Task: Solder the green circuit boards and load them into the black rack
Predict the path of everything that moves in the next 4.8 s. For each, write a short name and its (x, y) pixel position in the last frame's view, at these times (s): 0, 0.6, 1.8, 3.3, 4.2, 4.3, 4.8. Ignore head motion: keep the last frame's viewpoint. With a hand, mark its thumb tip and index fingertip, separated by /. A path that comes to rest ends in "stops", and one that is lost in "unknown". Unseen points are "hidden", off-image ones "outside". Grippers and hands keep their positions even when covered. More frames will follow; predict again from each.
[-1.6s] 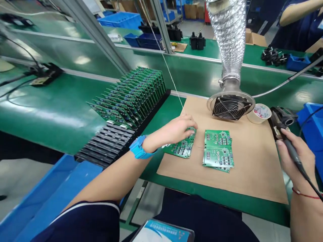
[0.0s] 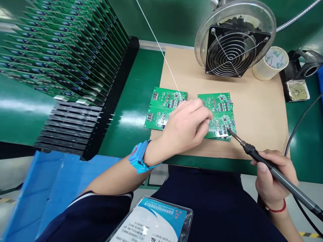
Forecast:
soldering iron: (273, 169) (271, 172) (270, 172) (282, 129) (273, 93) (273, 97) (272, 101)
solder wire: (160, 50) (154, 62) (169, 69) (92, 34) (161, 18) (168, 21) (170, 35)
green circuit board: (216, 116) (216, 116) (216, 116) (171, 103) (166, 108) stops
left hand: (204, 117)/(209, 123) (207, 119)/(211, 123) (214, 125)/(214, 131) (165, 77)/(158, 85) (197, 91)/(204, 94) (205, 89)/(212, 93) (213, 88)/(218, 92)
right hand: (255, 162)/(258, 156) (253, 164)/(257, 157) (255, 167)/(258, 159) (281, 137)/(288, 128) (276, 93)/(274, 90) (275, 95)/(273, 93) (264, 99)/(261, 97)

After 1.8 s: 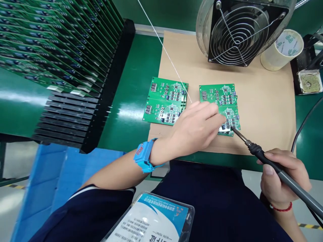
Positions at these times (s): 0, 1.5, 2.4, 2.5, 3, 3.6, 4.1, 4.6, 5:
soldering iron: (277, 169) (291, 124) (284, 83) (284, 88) (282, 94) (283, 95) (285, 95) (292, 92) (281, 104)
solder wire: (166, 51) (74, 8) outside outside (168, 13) (175, 19) (179, 18) outside (184, 1)
green circuit board: (220, 108) (170, 95) (165, 101) stops
left hand: (216, 119)/(216, 125) (163, 65)/(156, 74) (198, 81)/(206, 85) (207, 79)/(215, 84) (216, 79)/(222, 83) (221, 85)/(226, 90) (223, 87)/(228, 92) (228, 94)/(237, 92) (248, 103)/(248, 109)
right hand: (259, 164)/(263, 156) (291, 133)/(299, 123) (288, 84)/(285, 80) (286, 86)/(283, 83) (273, 91)/(269, 89) (274, 93)/(271, 90) (276, 93)/(273, 89) (281, 91)/(277, 85) (256, 105)/(260, 89)

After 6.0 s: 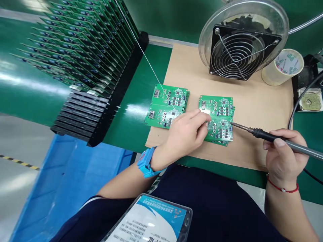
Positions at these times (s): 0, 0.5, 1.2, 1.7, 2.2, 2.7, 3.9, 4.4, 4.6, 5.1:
soldering iron: (278, 140) (277, 141) (279, 139) (267, 144) (261, 142) (262, 142) (261, 145) (264, 145) (266, 147) (272, 165)
solder wire: (146, 59) (152, 62) (154, 55) (166, 43) (168, 53) (170, 54) (177, 58) (163, 59) (159, 60) (157, 57)
left hand: (202, 122)/(208, 124) (207, 123)/(212, 125) (205, 111)/(214, 112) (209, 98)/(213, 103) (209, 100)/(215, 105) (210, 102)/(215, 107) (217, 109)/(220, 115) (212, 101)/(216, 107) (210, 106)/(215, 111) (210, 131)/(211, 132)
right hand: (273, 138)/(272, 134) (274, 141)/(276, 136) (279, 140)/(280, 134) (246, 136)/(254, 128) (244, 135)/(251, 129) (244, 136)/(253, 129) (246, 139)/(252, 133) (248, 141)/(256, 135) (250, 142)/(258, 137) (257, 158)/(266, 153)

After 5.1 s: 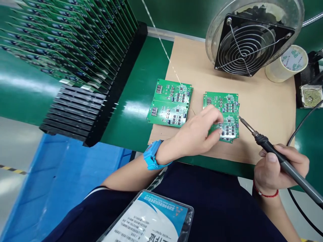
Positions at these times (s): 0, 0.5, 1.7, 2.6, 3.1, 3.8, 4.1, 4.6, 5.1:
soldering iron: (280, 159) (282, 158) (273, 148) (273, 151) (275, 153) (278, 153) (281, 144) (285, 145) (283, 143)
solder wire: (164, 48) (164, 48) (187, 54) (188, 60) (197, 61) (156, 57) (131, 55) stops
green circuit board: (221, 115) (218, 109) (217, 107) (217, 107) (217, 107) (217, 107) (219, 108) (216, 106) (171, 105)
left hand: (217, 127)/(219, 128) (223, 125)/(225, 120) (220, 112)/(223, 119) (223, 114)/(224, 121) (226, 116)/(235, 113) (209, 97)/(218, 94) (203, 94)/(198, 91) (206, 78)/(195, 86) (166, 60)/(168, 66)
right hand: (265, 154)/(274, 149) (268, 152)/(277, 146) (257, 143)/(263, 138) (258, 145)/(266, 140) (261, 149)/(268, 144) (264, 149)/(270, 144) (267, 143)/(277, 138) (271, 142)/(283, 138) (269, 142)/(279, 135)

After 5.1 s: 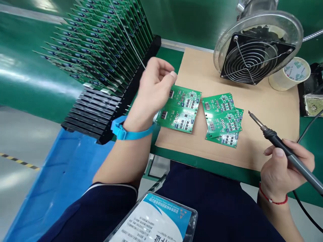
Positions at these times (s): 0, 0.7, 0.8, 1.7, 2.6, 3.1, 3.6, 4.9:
soldering iron: (286, 149) (280, 149) (283, 149) (274, 140) outside (315, 124) (289, 126) (284, 126)
solder wire: (129, 37) (129, 37) (184, 45) (213, 9) (170, 19) (170, 27) (171, 52) (189, 62)
green circuit board: (221, 115) (222, 115) (222, 118) (226, 125) stops
left hand: (178, 70)/(178, 74) (222, 99)/(223, 98) (226, 102)/(225, 101) (252, 125)/(247, 130) (224, 114)/(228, 119) (222, 111)/(226, 115) (217, 105)/(220, 110) (223, 110)/(225, 114)
right hand: (272, 147)/(282, 142) (267, 142)/(272, 131) (269, 143)/(272, 131) (258, 133)/(264, 120) (315, 111)/outside (306, 121)/(308, 116) (277, 121)/(274, 119) (276, 125)/(276, 121)

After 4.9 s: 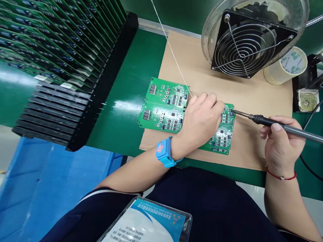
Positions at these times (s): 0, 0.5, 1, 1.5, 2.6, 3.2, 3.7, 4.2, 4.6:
soldering iron: (279, 125) (279, 125) (279, 124) (278, 126) (273, 126) (273, 128) (288, 137) (281, 136) (279, 135)
solder wire: (171, 48) (165, 51) (166, 51) (169, 48) outside hidden outside (152, 12) (167, 40)
left hand: (215, 107)/(218, 111) (215, 106)/(217, 109) (217, 106)/(219, 109) (219, 107)/(220, 109) (221, 141)/(220, 141) (222, 149)/(222, 140) (210, 119)/(215, 126) (215, 118)/(218, 123) (217, 120)/(218, 124)
right hand: (270, 123)/(271, 119) (271, 123)/(271, 118) (271, 122)/(270, 118) (268, 123)/(267, 118) (269, 128)/(267, 122) (269, 129)/(267, 123) (277, 133)/(272, 129) (270, 131)/(264, 129) (271, 133)/(268, 130)

